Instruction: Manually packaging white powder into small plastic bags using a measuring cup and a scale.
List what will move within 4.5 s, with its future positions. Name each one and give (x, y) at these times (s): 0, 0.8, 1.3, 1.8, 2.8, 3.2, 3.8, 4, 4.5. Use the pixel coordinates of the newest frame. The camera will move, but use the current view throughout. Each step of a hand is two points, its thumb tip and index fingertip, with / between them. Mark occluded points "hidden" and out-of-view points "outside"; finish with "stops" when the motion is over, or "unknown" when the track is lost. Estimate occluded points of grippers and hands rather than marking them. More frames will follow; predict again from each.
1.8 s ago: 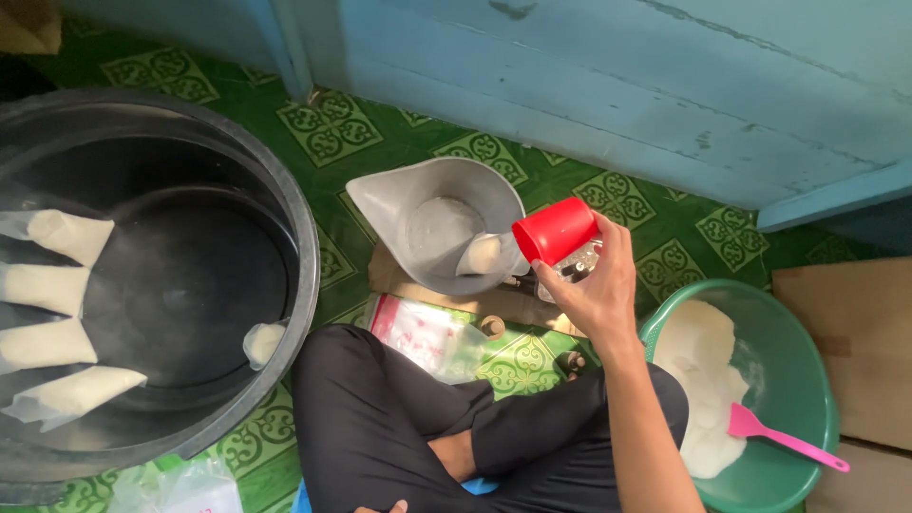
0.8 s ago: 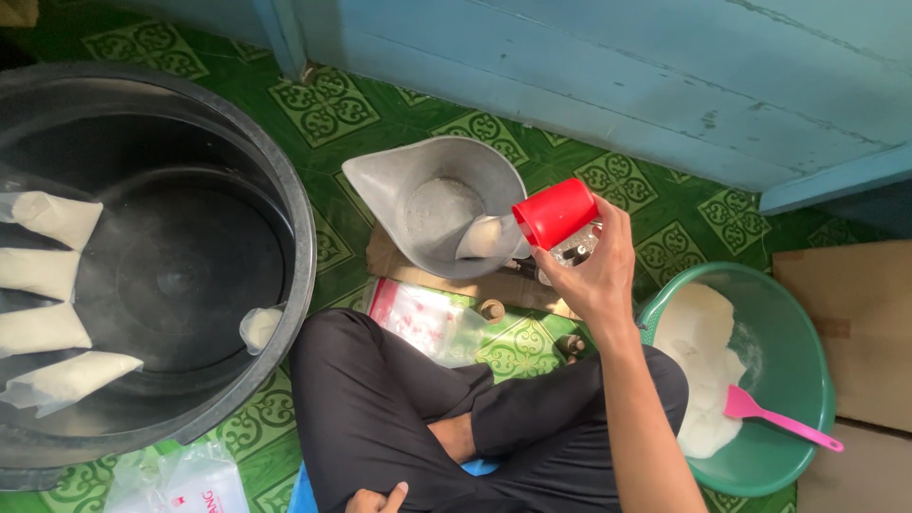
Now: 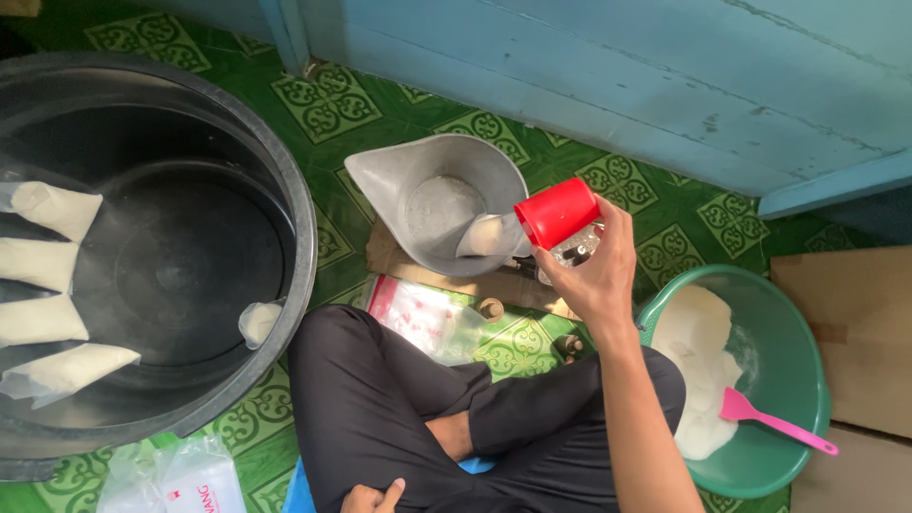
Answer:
right hand: (541, 249)/(589, 196) (561, 245)/(601, 204) (540, 249)/(588, 196) (540, 248)/(592, 196) (570, 243)/(597, 206) (541, 251)/(589, 198) (542, 251)/(590, 197) (541, 252)/(588, 198) (562, 245)/(601, 206)

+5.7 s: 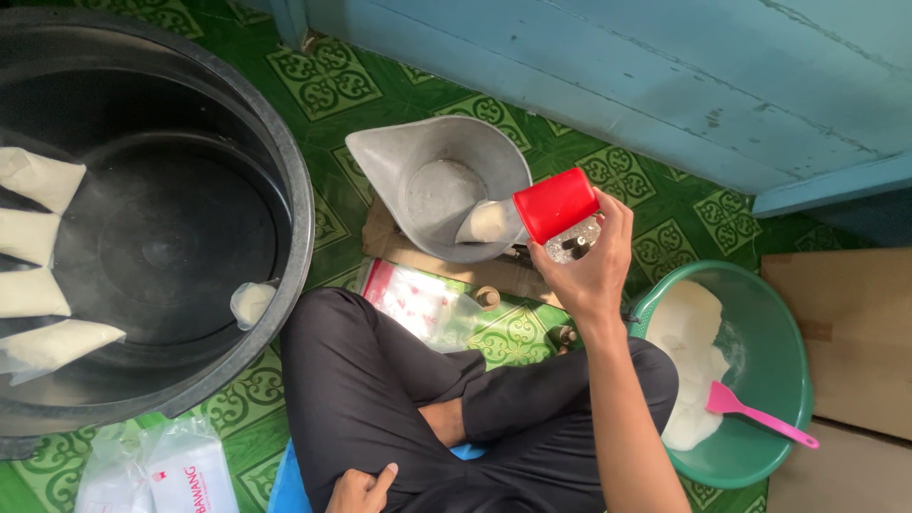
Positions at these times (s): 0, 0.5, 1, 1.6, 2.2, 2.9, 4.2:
red plastic measuring cup: (556, 204) (570, 212) (718, 286) (760, 395) (760, 407) (740, 401) (741, 411)
left hand: (390, 471)/(369, 512) (381, 466)/(365, 495) (467, 409)/(452, 410) (735, 395)/(767, 382) (714, 396)/(733, 387) (684, 382)/(689, 384) (682, 376)/(676, 370)
right hand: (539, 243)/(590, 190) (573, 237)/(602, 207) (719, 305)/(740, 286) (755, 405)/(781, 401) (755, 417)/(777, 414) (709, 411)/(771, 409) (743, 419)/(748, 417)

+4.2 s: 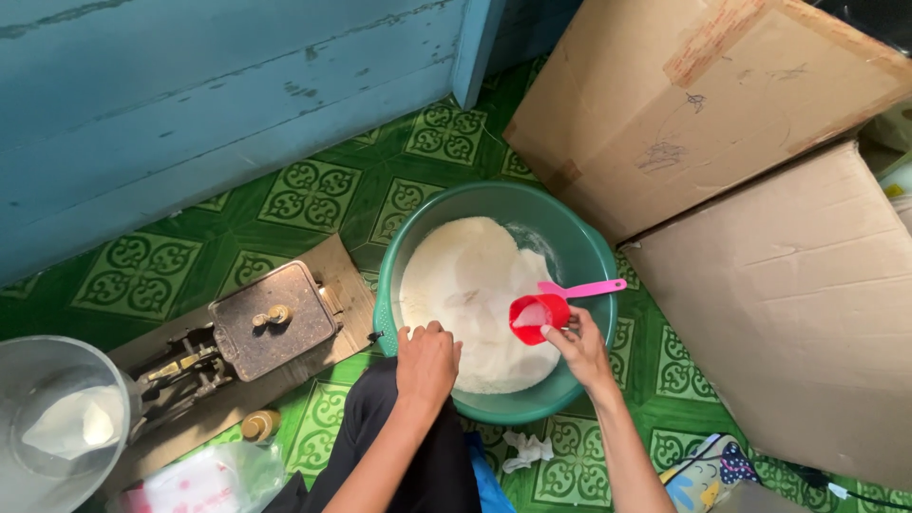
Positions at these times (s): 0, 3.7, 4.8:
red plastic measuring cup: (539, 316) (71, 401) (57, 405)
left hand: (451, 347)/(447, 344) outside outside
right hand: (536, 329)/(556, 310) (100, 441)/(79, 368) (90, 440)/(62, 374)

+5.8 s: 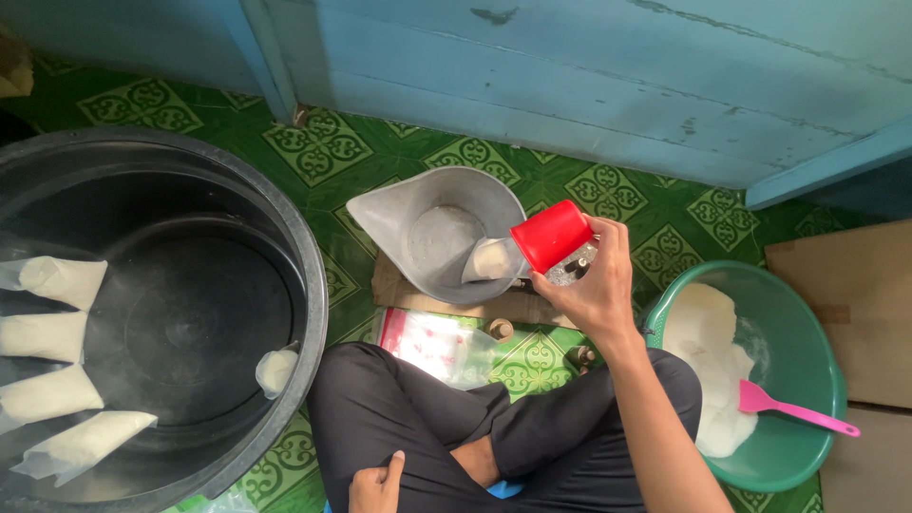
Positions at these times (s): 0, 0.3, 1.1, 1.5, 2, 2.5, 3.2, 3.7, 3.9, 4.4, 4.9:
red plastic measuring cup: (551, 235) (550, 235) (604, 255) (710, 316) (761, 394) (770, 405) (765, 397) (734, 404) (731, 399) (738, 408) (756, 413)
left hand: (399, 458)/(381, 505) (399, 457)/(383, 503) (384, 455)/(374, 489) (465, 416)/(456, 420) (737, 414)/(778, 390) (733, 411)/(759, 391) (693, 395)/(697, 397) (705, 394)/(701, 393) (709, 394)/(701, 388) (694, 391)/(698, 387) (711, 396)/(694, 392)
right hand: (539, 272)/(585, 218) (538, 270)/(585, 217) (621, 276)/(625, 253) (712, 332)/(725, 314) (762, 410)/(781, 396) (768, 419)/(786, 407) (736, 415)/(798, 402) (709, 407)/(761, 409) (709, 405)/(754, 404) (745, 411)/(751, 416) (759, 421)/(766, 414)

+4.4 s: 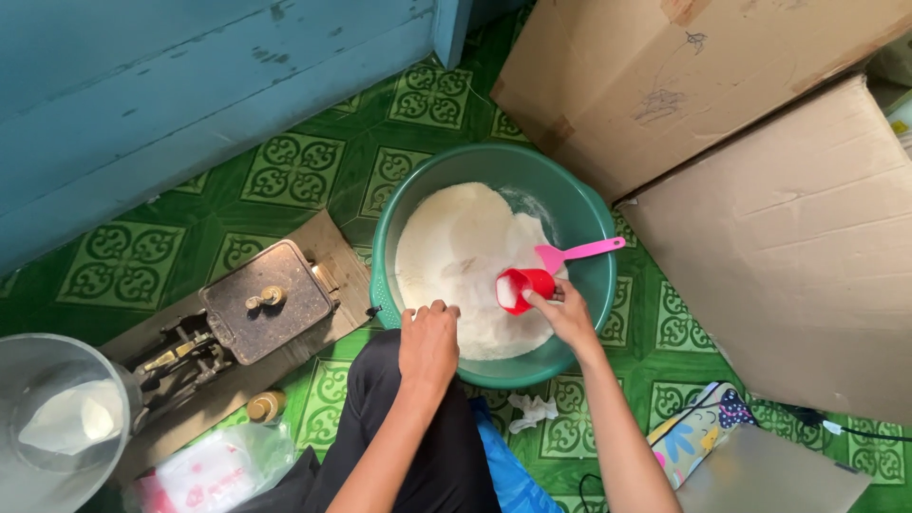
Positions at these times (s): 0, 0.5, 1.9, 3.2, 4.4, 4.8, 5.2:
red plastic measuring cup: (524, 289) (534, 288) (476, 284) (34, 394) (20, 401) stops
left hand: (446, 329)/(452, 320) (462, 324)/(449, 328) (386, 417)/(380, 415) outside outside stops
right hand: (522, 294)/(546, 282) (533, 300)/(549, 277) (494, 297)/(493, 263) (42, 437)/(53, 344) (38, 440)/(29, 362) (38, 442)/(21, 369) (39, 442)/(19, 368)

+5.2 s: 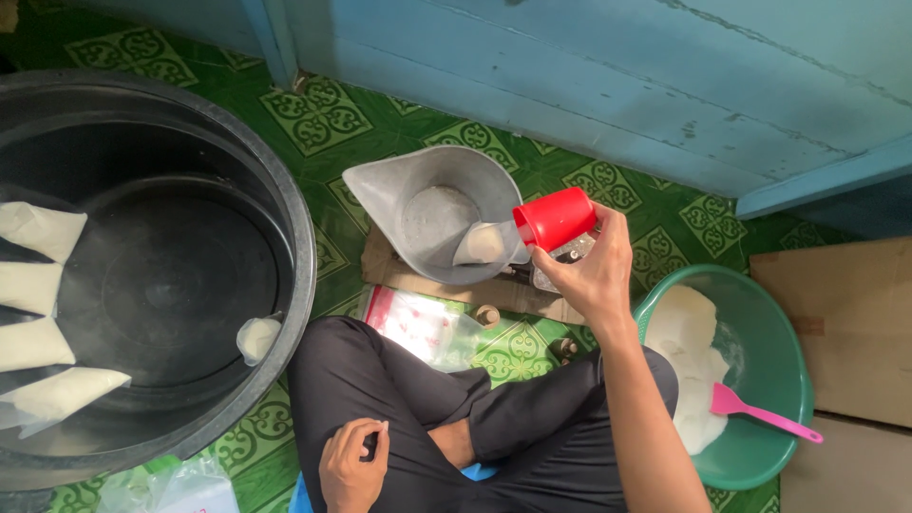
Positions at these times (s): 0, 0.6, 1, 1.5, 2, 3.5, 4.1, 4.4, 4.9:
red plastic measuring cup: (554, 219) (551, 219) (553, 217) (544, 216) (548, 220) (549, 221) (560, 227) (607, 243) (736, 358)
left hand: (381, 432)/(379, 429) (381, 432)/(380, 429) (381, 431)/(379, 429) (381, 432)/(380, 428) (380, 431)/(379, 428) (381, 430)/(380, 427) (380, 430)/(380, 427) (374, 429)/(374, 428) (453, 396)/(457, 394)
right hand: (537, 248)/(589, 207) (533, 247)/(586, 205) (535, 246)/(587, 205) (528, 250)/(576, 202) (532, 252)/(583, 204) (529, 253)/(581, 206) (563, 246)/(588, 222) (627, 264)/(629, 241) (728, 366)/(755, 369)

